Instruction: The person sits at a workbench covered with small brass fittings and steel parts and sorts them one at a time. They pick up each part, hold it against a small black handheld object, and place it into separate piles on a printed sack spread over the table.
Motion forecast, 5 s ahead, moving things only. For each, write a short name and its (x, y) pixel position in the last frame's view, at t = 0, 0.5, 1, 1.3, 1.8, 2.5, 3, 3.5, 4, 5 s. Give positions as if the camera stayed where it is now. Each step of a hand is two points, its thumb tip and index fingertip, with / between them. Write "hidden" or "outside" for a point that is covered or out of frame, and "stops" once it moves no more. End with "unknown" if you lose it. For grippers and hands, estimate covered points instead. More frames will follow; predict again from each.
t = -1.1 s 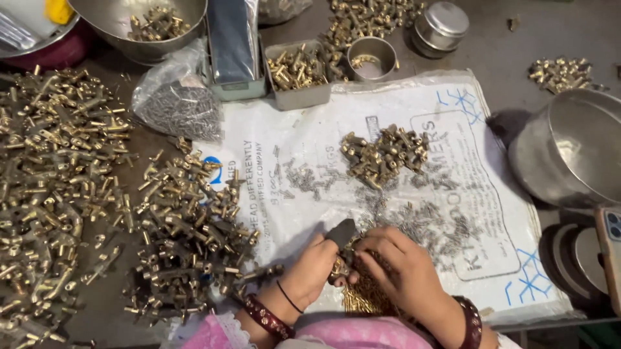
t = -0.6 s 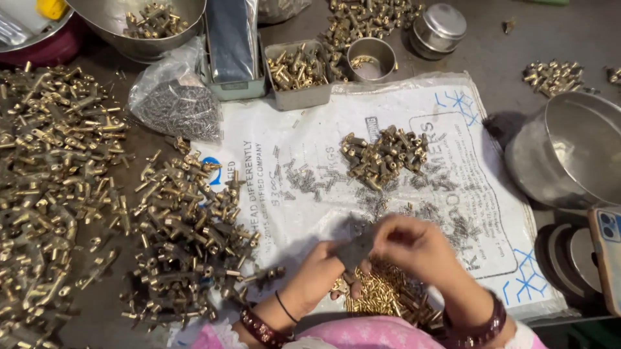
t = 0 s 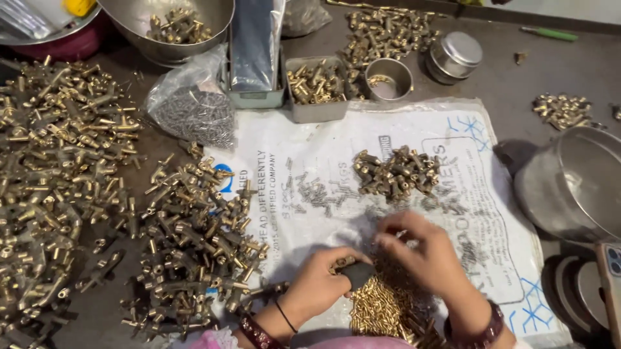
small black handheld piece: (357, 275) (358, 276) (359, 288) (352, 265) (355, 271) (363, 299) (361, 271) (337, 252) (329, 238) (312, 208)
brass fitting: (343, 263) (348, 264) (345, 276) (349, 253) (348, 258) (353, 283) (344, 297) (330, 281) (332, 267) hidden
left hand: (352, 277)/(364, 247) (356, 282)/(365, 266) (361, 287)/(362, 273) (343, 276)/(365, 253) (349, 276)/(365, 266) (368, 299)/(370, 288) (370, 271)/(378, 285) (346, 248)/(353, 263) (332, 232)/(348, 243) (318, 206)/(296, 183)
right hand: (377, 251)/(379, 233) (368, 200)/(371, 198) (373, 279)/(369, 271) (458, 293)/(457, 288) (440, 262)/(434, 245) (380, 281)/(374, 269) (382, 273)/(379, 262) (403, 221)/(401, 214) (355, 256)/(354, 247) (366, 281)/(365, 269)

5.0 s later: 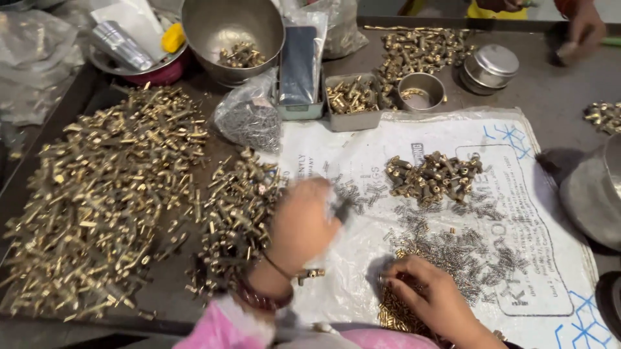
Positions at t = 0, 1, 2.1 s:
small black handheld piece: (343, 209) (382, 275) (427, 272)
brass fitting: hidden (376, 262) (423, 255)
left hand: (348, 208)/(329, 187) (376, 279)/(388, 263) (418, 271)/(431, 245)
right hand: (394, 284)/(394, 273) (400, 226)/(399, 215) (446, 266)/(444, 254)

